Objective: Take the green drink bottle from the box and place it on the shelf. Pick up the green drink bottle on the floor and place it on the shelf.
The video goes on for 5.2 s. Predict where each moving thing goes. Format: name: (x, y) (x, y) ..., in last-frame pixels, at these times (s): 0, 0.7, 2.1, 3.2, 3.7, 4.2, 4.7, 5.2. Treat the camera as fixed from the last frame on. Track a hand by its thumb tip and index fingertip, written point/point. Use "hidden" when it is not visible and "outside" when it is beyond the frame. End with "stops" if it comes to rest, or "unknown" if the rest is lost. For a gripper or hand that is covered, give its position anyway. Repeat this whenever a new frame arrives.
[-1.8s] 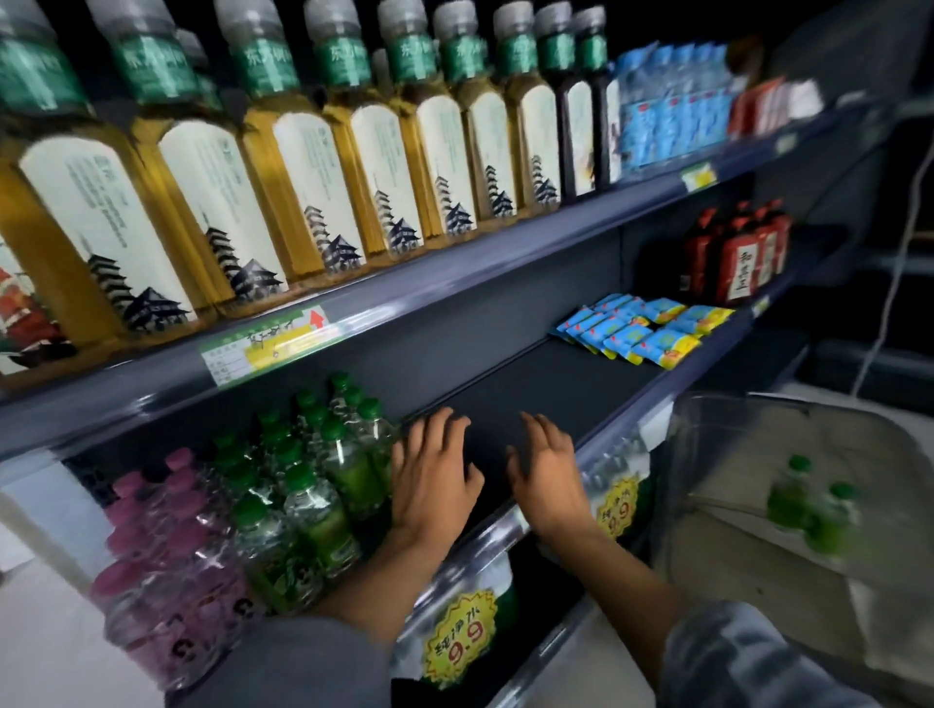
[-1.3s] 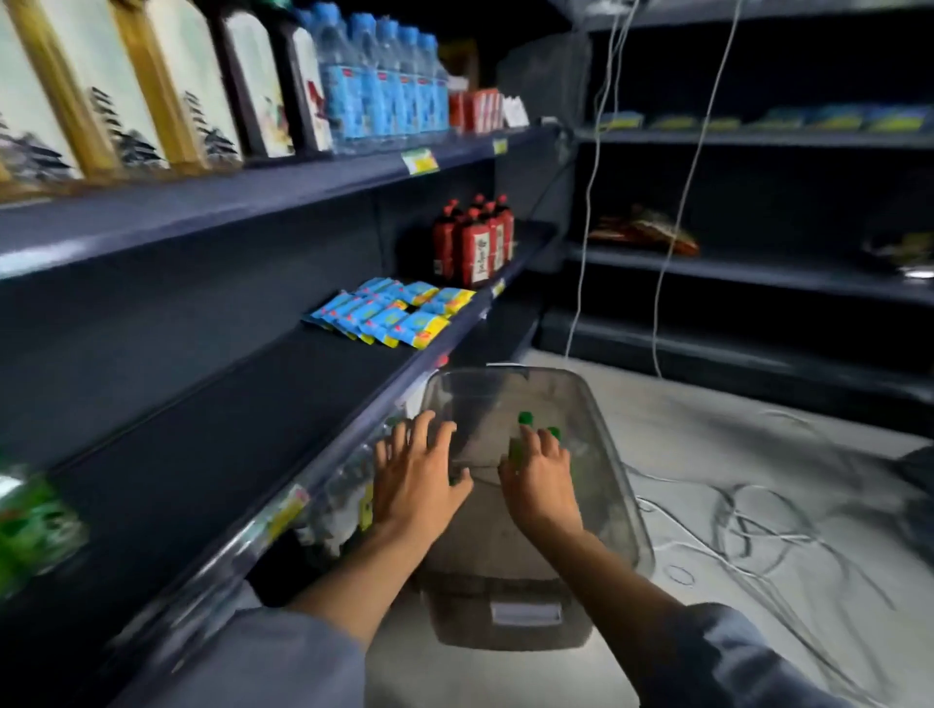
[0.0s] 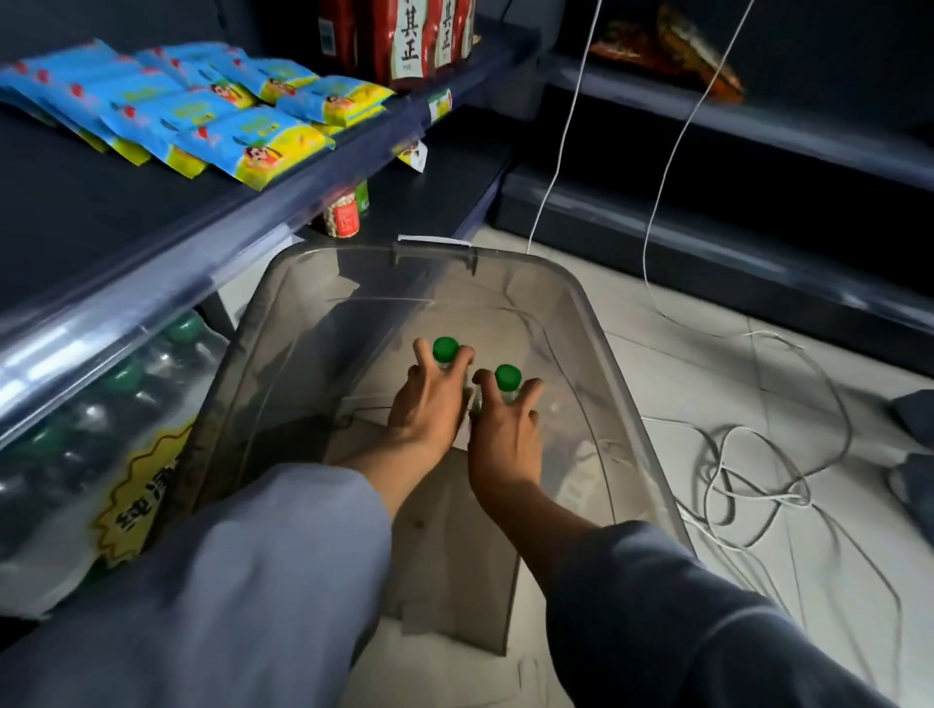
green drink bottle: (444, 380) (320, 339) hidden hidden hidden hidden hidden hidden
green drink bottle: (506, 406) (449, 340) hidden hidden hidden hidden hidden hidden
left hand: (481, 381)/(480, 369) (363, 348)/(349, 281) unknown
right hand: (485, 429)/(481, 376) (387, 367)/(407, 293) unknown

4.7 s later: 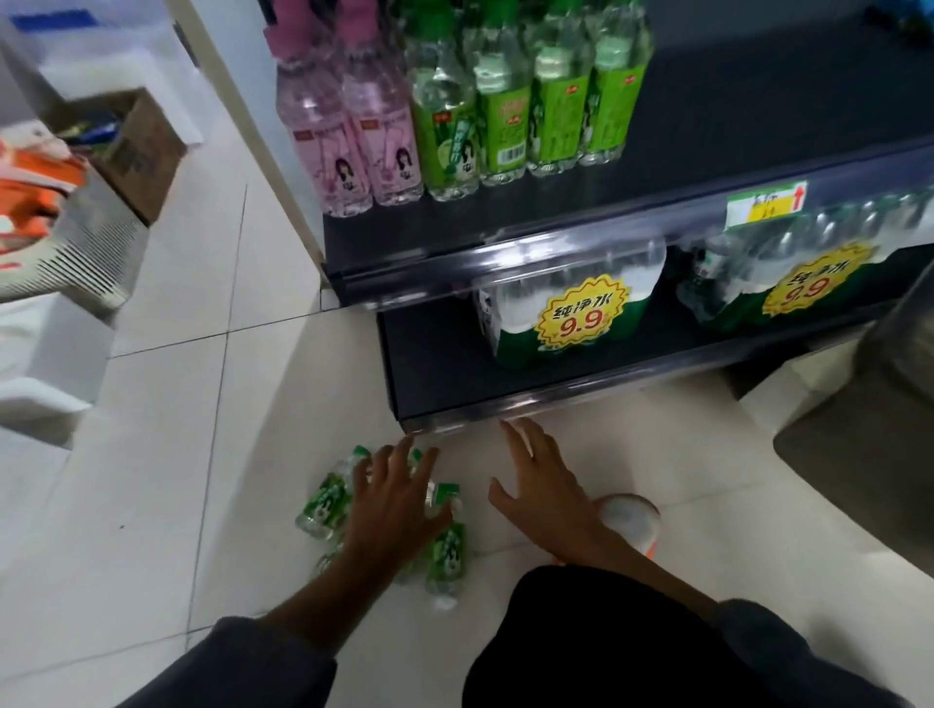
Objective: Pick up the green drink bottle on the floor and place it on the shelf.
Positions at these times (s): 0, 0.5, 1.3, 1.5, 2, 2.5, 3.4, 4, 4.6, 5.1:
green drink bottle: (416, 533) (416, 533) (419, 502) (428, 487) (526, 416) (745, 233) (790, 37) (706, 11) outside outside
green drink bottle: (447, 540) (447, 540) (447, 525) (477, 503) (616, 422) (899, 227) (894, 15) (768, 2) outside outside
left hand: (449, 513)/(430, 457) (425, 528)/(405, 472) (410, 511)/(422, 459) (421, 502)/(432, 450) (532, 454)/(520, 383) (748, 289)/(738, 174) (805, 69)/(761, 5) (721, 31)/outside (671, 13)/outside outside
right hand: (492, 479)/(505, 418) (442, 543)/(454, 476) (436, 540)/(465, 497) (453, 527)/(492, 480) (573, 469)/(613, 382) (779, 286)/(891, 158) (823, 91)/outside (729, 53)/outside (689, 38)/outside (646, 16)/outside

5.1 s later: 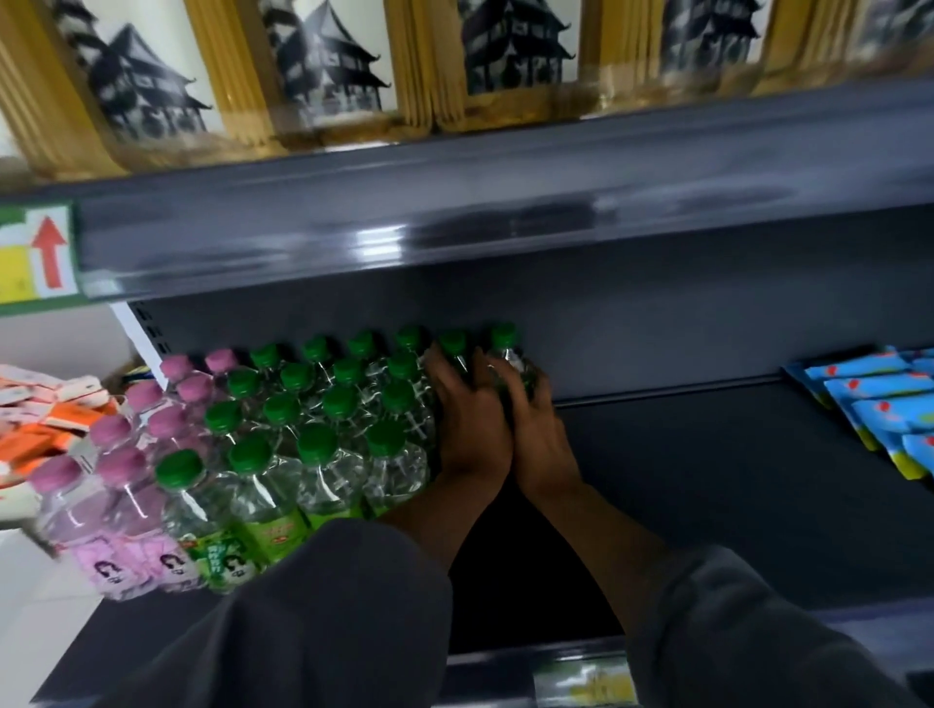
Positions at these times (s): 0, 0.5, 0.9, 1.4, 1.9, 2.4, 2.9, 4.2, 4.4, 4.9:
left hand: (506, 356)/(470, 318) (496, 368)/(462, 334) (488, 410)/(474, 343) (498, 428)/(502, 353) (224, 492)/(230, 444) outside outside outside outside outside
right hand: (476, 413)/(491, 354) (491, 391)/(514, 380) (502, 415)/(525, 376) (492, 464)/(517, 383) (254, 528)/(281, 409) outside outside outside outside outside

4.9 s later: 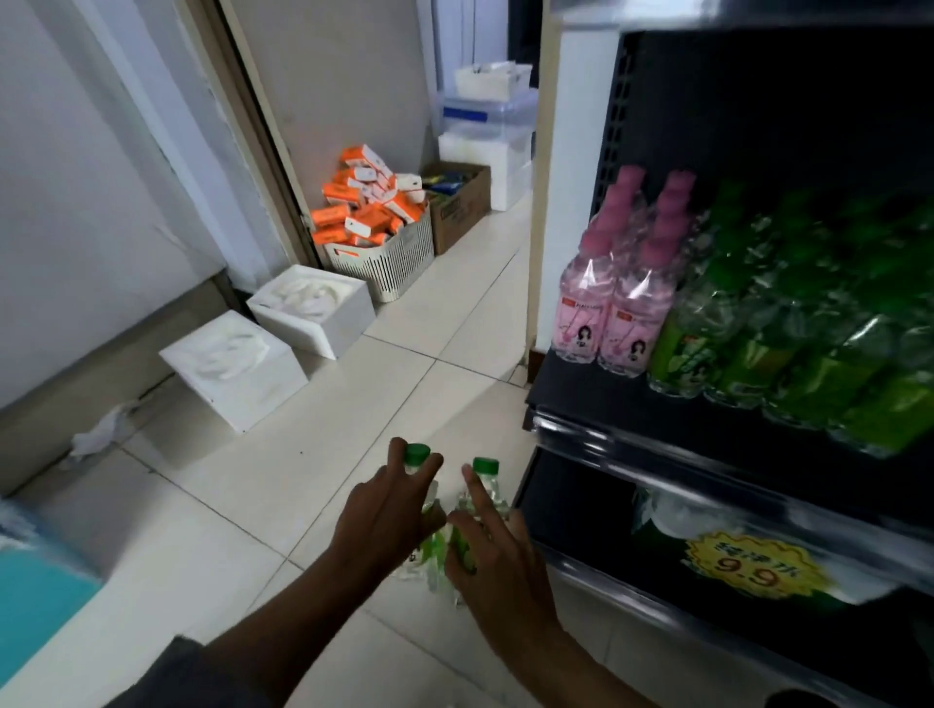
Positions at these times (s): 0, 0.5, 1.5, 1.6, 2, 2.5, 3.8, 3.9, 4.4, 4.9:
green drink bottle: (419, 508) (356, 409) outside outside outside outside outside outside outside outside
green drink bottle: (474, 523) (425, 405) outside outside outside outside outside outside outside outside
left hand: (446, 513)/(434, 460) (390, 406)/(374, 349) outside outside outside outside outside outside outside outside
right hand: (447, 549)/(444, 515) (387, 420)/(393, 397) outside outside outside outside outside outside outside outside

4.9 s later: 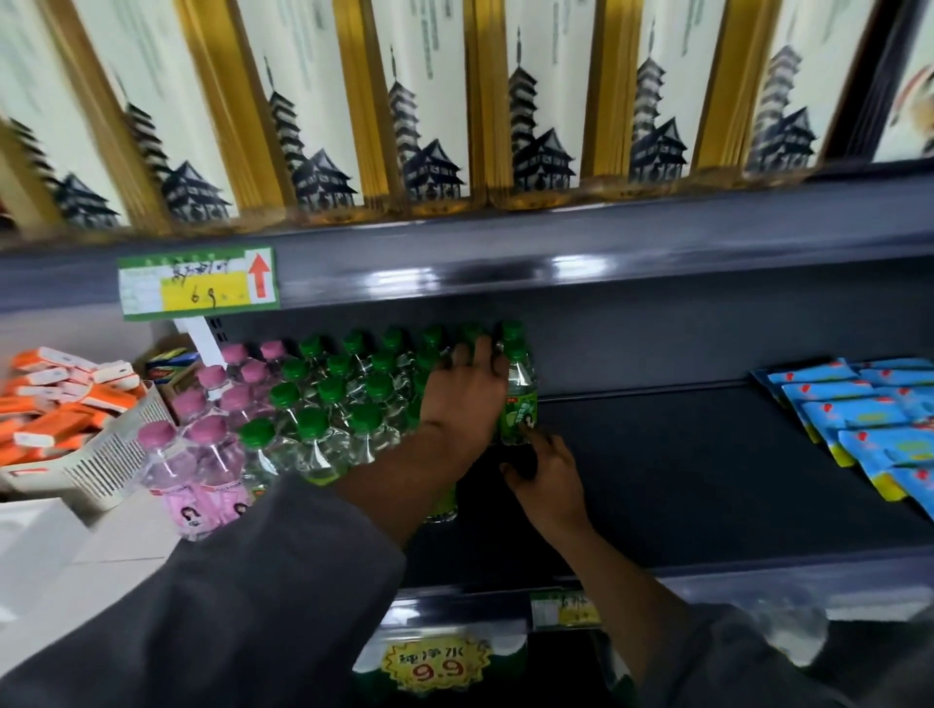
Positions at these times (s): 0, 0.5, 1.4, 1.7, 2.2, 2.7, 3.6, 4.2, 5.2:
green drink bottle: outside outside outside outside outside outside outside outside (281, 520)
green drink bottle: outside outside outside outside outside outside outside outside (365, 566)
left hand: (474, 397)/(489, 348) (441, 421)/(414, 389) outside outside outside outside outside outside (329, 578)/(307, 475)
right hand: (503, 467)/(524, 428) (469, 455)/(487, 400) (18, 683)/outside outside outside outside outside outside (316, 625)/(314, 552)

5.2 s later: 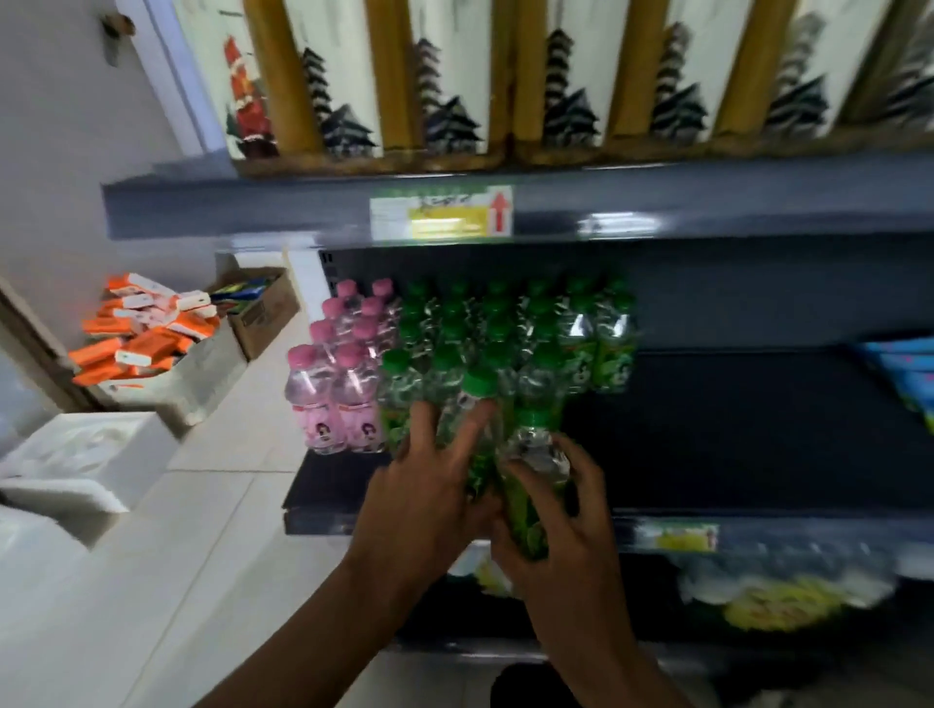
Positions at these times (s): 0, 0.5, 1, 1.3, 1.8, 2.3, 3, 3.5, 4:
green drink bottle: (471, 435) (668, 384) (627, 389) (624, 386) (614, 388) (610, 375) (602, 364) stops
green drink bottle: (533, 482) (717, 423) (675, 408) (672, 403) (658, 398) (650, 385) (644, 368) stops
left hand: (503, 488)/(490, 400) (682, 428)/(683, 356) (648, 438)/(641, 361) (657, 445)/(633, 369) (646, 467)/(628, 395) (641, 444)/(603, 382) (633, 437)/(591, 376) (656, 436)/(625, 386) (593, 456)/(563, 432)
right hand: (492, 525)/(501, 465) (672, 456)/(691, 406) (642, 437)/(661, 390) (634, 445)/(649, 390) (638, 436)/(682, 388) (636, 426)/(682, 377) (638, 446)/(647, 404) (645, 443)/(648, 412) (643, 448)/(644, 425)

